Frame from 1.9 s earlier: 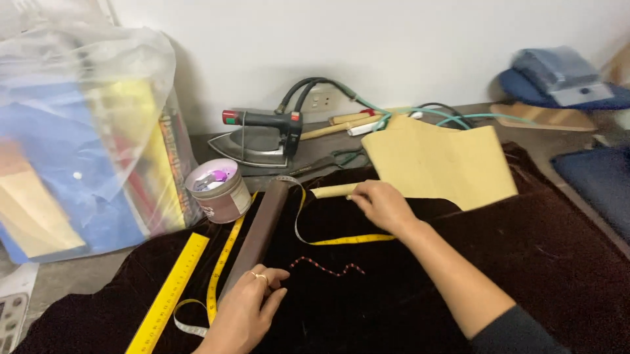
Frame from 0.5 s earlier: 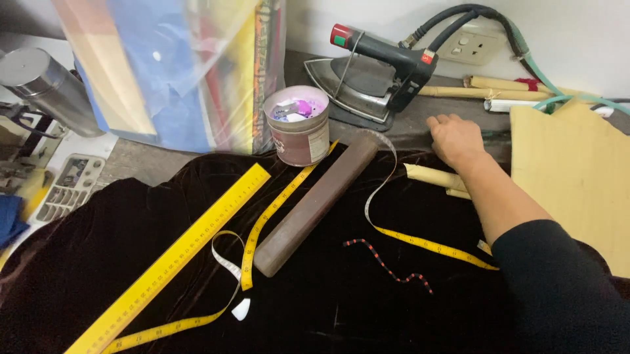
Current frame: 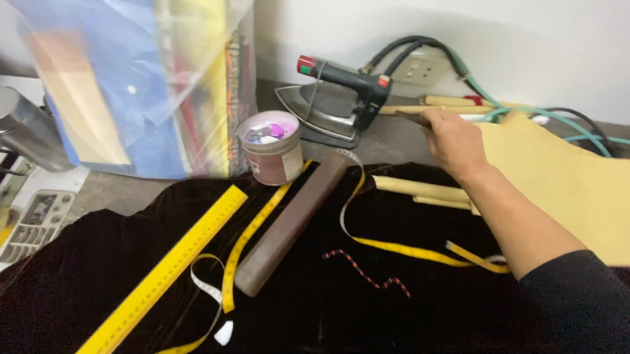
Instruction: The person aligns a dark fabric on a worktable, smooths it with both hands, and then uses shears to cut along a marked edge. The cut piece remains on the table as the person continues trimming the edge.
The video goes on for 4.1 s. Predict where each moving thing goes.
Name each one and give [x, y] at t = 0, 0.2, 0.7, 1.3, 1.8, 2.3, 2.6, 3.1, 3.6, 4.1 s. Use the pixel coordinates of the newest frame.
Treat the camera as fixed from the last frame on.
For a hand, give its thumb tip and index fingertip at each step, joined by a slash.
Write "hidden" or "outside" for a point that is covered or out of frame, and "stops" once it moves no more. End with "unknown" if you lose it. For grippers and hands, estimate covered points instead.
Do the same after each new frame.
large shears with green handles: [433, 125] [471, 103] outside hidden hidden outside outside outside outside outside
right hand: [427, 132]/[424, 123] [461, 108]/[467, 104] outside outside outside outside outside outside outside outside

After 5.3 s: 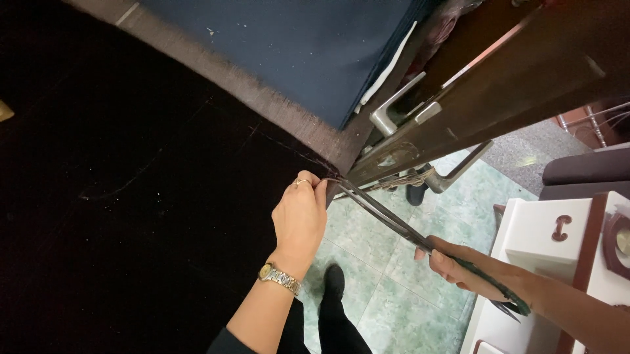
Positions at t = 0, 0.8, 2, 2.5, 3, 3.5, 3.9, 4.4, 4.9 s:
large shears with green handles: [430, 246] [426, 239] [409, 243] [249, 32] outside [258, 7] stops
dark brown velvet fabric: [128, 202] [131, 199] [70, 237] [70, 237] [70, 237] [42, 273] [38, 278] [32, 275] [44, 265]
left hand: [324, 183]/[317, 191] [322, 180]/[318, 187] [182, 207]/[186, 206] [63, 232]/[65, 225] [31, 238]/[23, 234] [40, 236]/[32, 236] [42, 231]/[28, 235] [70, 227]/[51, 222] [73, 225]/[58, 219]
right hand: [433, 238]/[414, 259] [425, 244]/[408, 257] [402, 271]/[390, 272] [246, 58]/[262, 32] [233, 7]/outside [208, 87]/[211, 72] [210, 85]/[210, 78] [207, 89]/[207, 75] [221, 91]/[223, 85]

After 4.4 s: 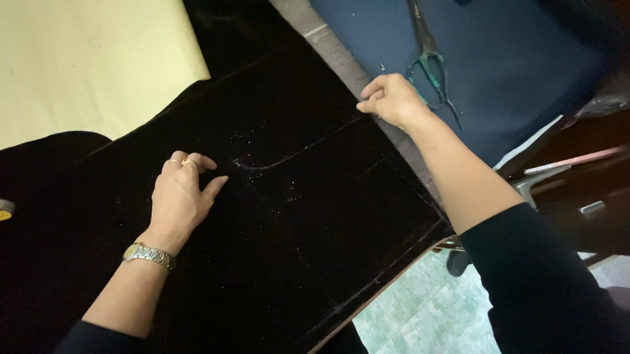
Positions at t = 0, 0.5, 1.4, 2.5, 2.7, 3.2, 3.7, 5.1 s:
dark brown velvet fabric: [217, 211] [222, 207] [232, 206] [234, 206] [237, 206] [238, 206] [230, 208] [242, 256]
left hand: [221, 181]/[210, 171] [223, 180]/[213, 171] [225, 178]/[213, 170] [219, 174]/[209, 177] [215, 168]/[206, 176] [219, 171]/[208, 175] [254, 209]/[250, 198] [333, 329]/[356, 286]
right hand: [363, 109]/[365, 99] [369, 114]/[371, 110] [356, 130]/[361, 117] [378, 137]/[383, 133] [376, 132]/[382, 119] [374, 134]/[383, 126] [384, 146]/[388, 128] [435, 242]/[413, 249]

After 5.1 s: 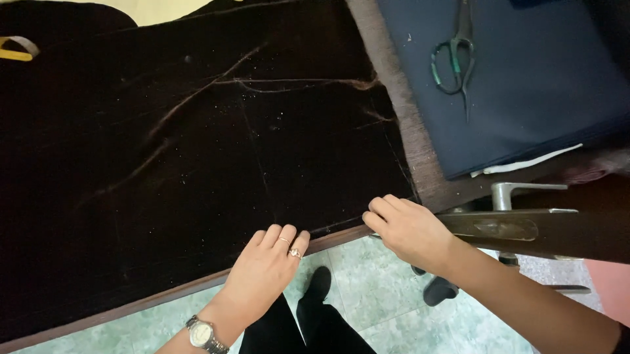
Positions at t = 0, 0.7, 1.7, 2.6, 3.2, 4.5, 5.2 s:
dark brown velvet fabric: [197, 148] [203, 151] [201, 151] [207, 149] [207, 148] [209, 146] [209, 143]
left hand: [267, 268]/[302, 233] [316, 227]/[316, 228] [321, 227]/[332, 211] [329, 245]/[337, 221] [330, 246]/[340, 221] [365, 223]/[357, 223] [367, 235]/[369, 228]
right hand: [396, 222]/[371, 220] [368, 226]/[368, 217] [389, 206]/[370, 197] [397, 217]/[378, 213] [403, 222]/[380, 213] [397, 218]/[394, 210] [406, 222]/[404, 220]

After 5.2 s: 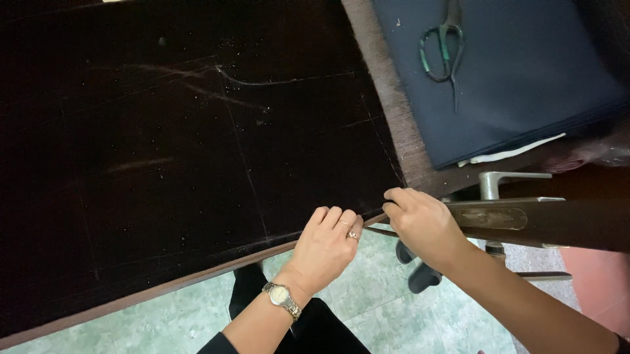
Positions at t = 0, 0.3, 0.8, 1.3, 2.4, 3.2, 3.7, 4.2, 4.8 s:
dark brown velvet fabric: [187, 133] [187, 134] [188, 137] [174, 137] [163, 141] [160, 145] stops
left hand: [356, 227]/[358, 220] [355, 224]/[358, 217] [355, 222]/[359, 215] [250, 254]/[268, 237] [245, 254]/[242, 252] [225, 274]/[235, 264] [149, 297]/[157, 278] [108, 310]/[125, 289] [141, 301]/[150, 289]
right hand: [394, 214]/[393, 211] [398, 215]/[393, 208] [387, 215]/[373, 210] [381, 220]/[371, 212] [289, 248]/[293, 238] [302, 236]/[296, 241] [300, 242]/[295, 242] stops

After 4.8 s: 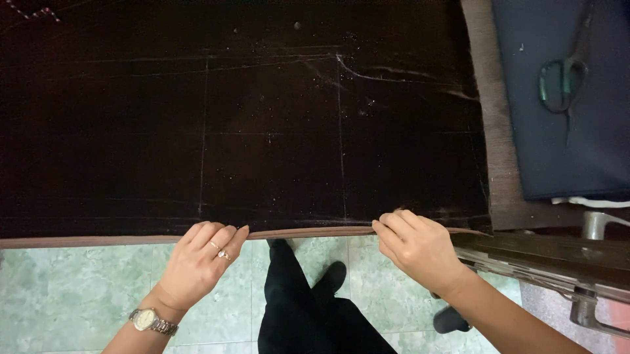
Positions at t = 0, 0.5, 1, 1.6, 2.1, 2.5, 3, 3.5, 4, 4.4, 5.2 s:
dark brown velvet fabric: [251, 118] [249, 115] [280, 114] stops
left hand: [234, 237]/[246, 228] [244, 235]/[260, 223] [328, 207]/[327, 169] [350, 195]/[348, 145] [360, 129]/[364, 86] [359, 98]/[365, 61] [398, 68]/[416, 41] [387, 37]/[403, 8] [433, 39]/[455, 12] outside [319, 2]/outside
right hand: [381, 224]/[378, 226] [381, 227]/[377, 224] [396, 204]/[399, 173] [445, 173]/[460, 143] [396, 120]/[408, 88] [436, 93]/[453, 67] [423, 89]/[463, 76] [421, 94]/[461, 79] [433, 114]/[478, 93] [431, 113]/[477, 92] [401, 128]/[444, 103]

